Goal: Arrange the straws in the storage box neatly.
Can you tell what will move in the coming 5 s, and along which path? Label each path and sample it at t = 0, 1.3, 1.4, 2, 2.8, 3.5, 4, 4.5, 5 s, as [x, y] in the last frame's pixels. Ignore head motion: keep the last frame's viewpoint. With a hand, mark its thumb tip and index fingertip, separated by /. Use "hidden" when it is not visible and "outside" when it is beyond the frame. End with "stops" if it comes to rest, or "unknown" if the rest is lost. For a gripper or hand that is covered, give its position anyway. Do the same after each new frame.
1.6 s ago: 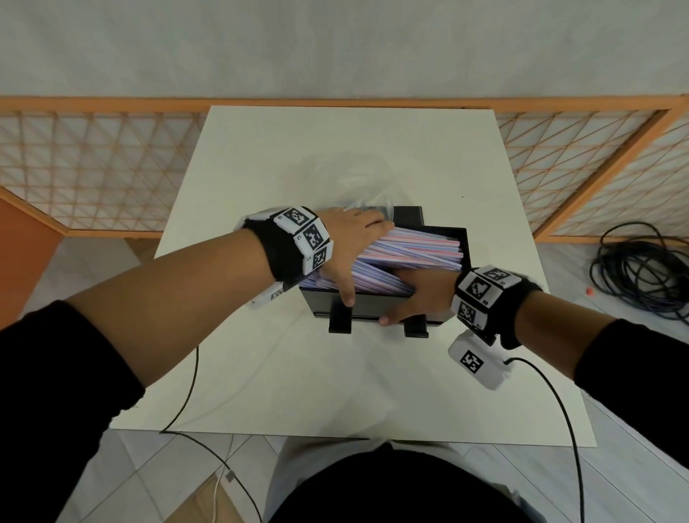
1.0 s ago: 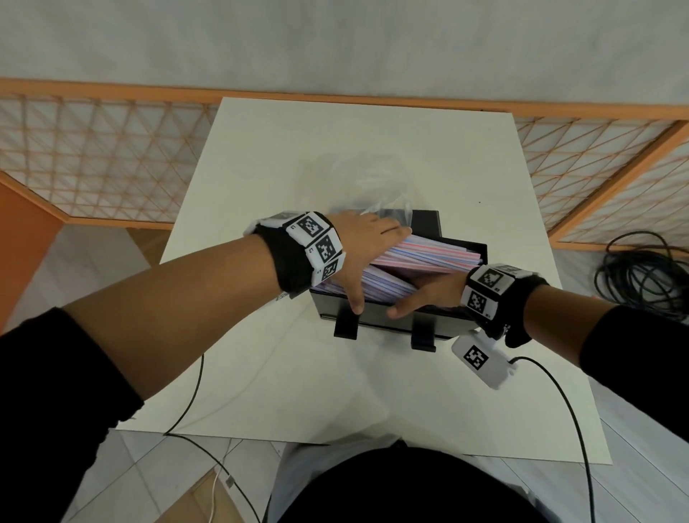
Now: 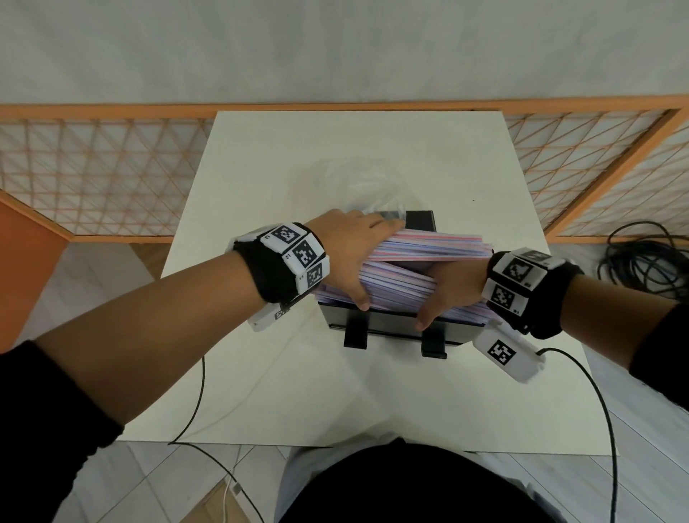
bunch of pink and blue striped straws: [405, 272] [421, 281] [422, 281] [408, 280] [406, 277] [409, 278] [421, 283] [409, 282] [406, 279]
left hand: [370, 307]/[401, 220] [385, 291]/[398, 251] [384, 291]/[396, 253] [387, 293]/[401, 258] [335, 223]/[329, 207] [385, 260]/[365, 223] [421, 310]/[395, 211] [407, 331]/[390, 238] [407, 321]/[383, 238]
right hand: [409, 327]/[393, 278] [461, 286]/[457, 264] [470, 280]/[466, 259] [421, 297]/[412, 254] [463, 279]/[451, 279] [450, 274]/[457, 246] [464, 251]/[464, 239] [437, 304]/[433, 260] [432, 305]/[423, 251]

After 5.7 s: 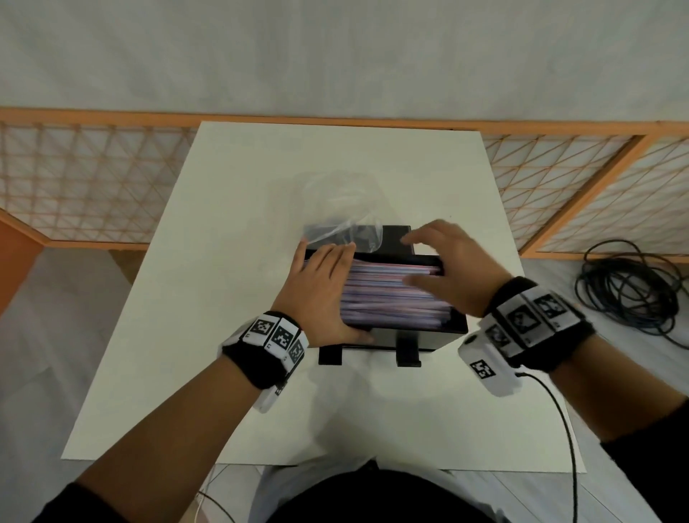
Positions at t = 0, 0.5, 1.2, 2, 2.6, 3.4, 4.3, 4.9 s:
left hand: [376, 335]/[352, 244] [374, 346]/[350, 258] [370, 341]/[350, 268] [371, 352]/[349, 276] [371, 357]/[349, 273] [375, 355]/[349, 267] [377, 342]/[361, 256] [407, 339]/[377, 256]
right hand: [405, 279]/[401, 241] [376, 378]/[366, 314] [340, 364]/[345, 305] [350, 360]/[350, 315] [359, 352]/[345, 312] [366, 337]/[362, 293] [399, 311]/[400, 281] [398, 310]/[393, 270]

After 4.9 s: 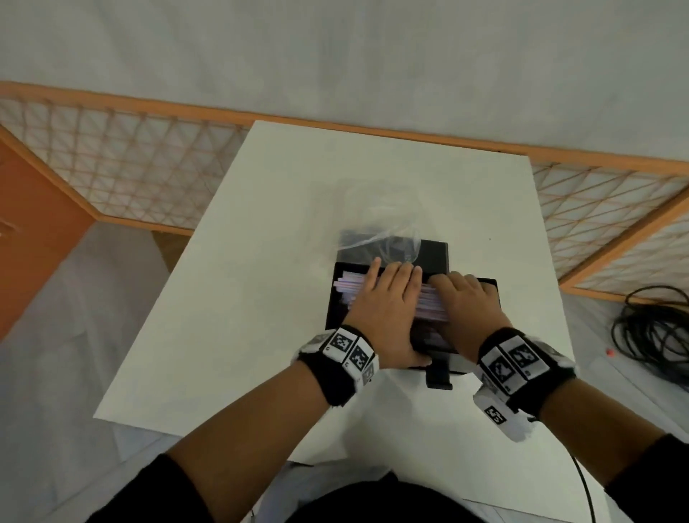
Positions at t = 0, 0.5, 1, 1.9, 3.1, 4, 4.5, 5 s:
bunch of pink and blue striped straws: [420, 302] [419, 313] [417, 314] [420, 286] [423, 319] stops
left hand: [437, 356]/[414, 268] [432, 354]/[412, 267] [435, 355]/[411, 267] [434, 360]/[408, 291] [435, 363]/[421, 271] stops
right hand: [429, 325]/[428, 285] [451, 320]/[438, 304] [522, 277]/[503, 272] [439, 260]/[413, 279] [453, 282]/[456, 259] [440, 341]/[435, 285] [435, 342]/[437, 289] [433, 345]/[430, 285]

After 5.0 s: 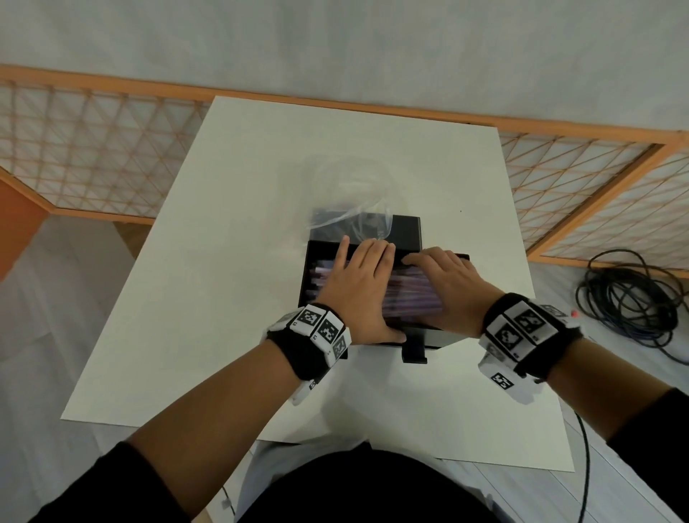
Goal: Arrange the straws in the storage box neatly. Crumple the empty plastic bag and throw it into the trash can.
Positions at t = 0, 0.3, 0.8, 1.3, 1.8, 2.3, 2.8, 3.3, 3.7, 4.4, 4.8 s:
bunch of pink and blue striped straws: [392, 290] [383, 290] [370, 269] [355, 260] [374, 281] [374, 277] [379, 280] [366, 269] [380, 280] stops
black storage box: [388, 295] [388, 295] [377, 270] [359, 263] [382, 286] [382, 287] [388, 286] [373, 274] [388, 287] stops
clear plastic bag: [352, 199] [352, 199] [352, 199] [352, 199] [352, 199] [352, 199] [352, 199] [352, 199] [352, 199] [343, 195] [322, 210]
left hand: [411, 336]/[390, 246] [329, 216]/[303, 200] [253, 215]/[314, 233] [246, 187]/[310, 213] [309, 235]/[328, 251] [308, 234]/[330, 249] [303, 230]/[337, 248] [272, 215]/[324, 235] [302, 218]/[314, 210] [312, 239]/[345, 215] [295, 239]/[306, 226]
right hand: [407, 317]/[403, 258] [468, 262]/[478, 240] [471, 214]/[428, 231] [455, 216]/[419, 225] [433, 266]/[442, 253] [396, 313]/[380, 279] [466, 247]/[445, 259] [439, 259]/[436, 240] [462, 292]/[446, 258] [460, 290]/[445, 258] [460, 286]/[446, 256]

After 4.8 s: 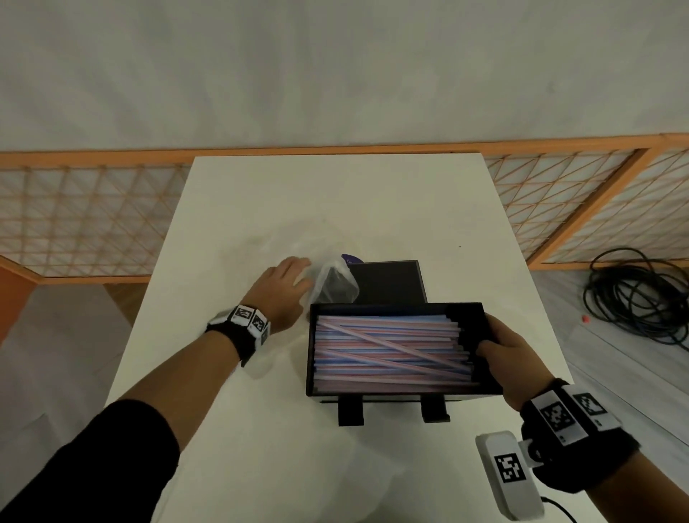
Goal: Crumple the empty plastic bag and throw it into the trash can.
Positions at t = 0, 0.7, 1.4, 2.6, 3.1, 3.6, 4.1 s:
bunch of pink and blue striped straws: [390, 353] [380, 352] [363, 345] [367, 338] stops
black storage box: [402, 354] [392, 354] [373, 348] [371, 343] stops
clear plastic bag: [318, 270] [321, 259] [333, 262] [314, 244] [370, 237] [381, 271] [399, 289]
left hand: [293, 304]/[302, 289] [322, 311]/[323, 286] [334, 295]/[325, 289] [278, 271]/[294, 248] [357, 235]/[374, 217] [363, 244]/[370, 231] [405, 252]/[410, 210]
right hand: [477, 345]/[456, 313] [469, 346]/[447, 311] [450, 337]/[427, 305] [450, 290]/[484, 264] [368, 247]/[366, 211] [379, 311]/[407, 159] [383, 287]/[373, 227]

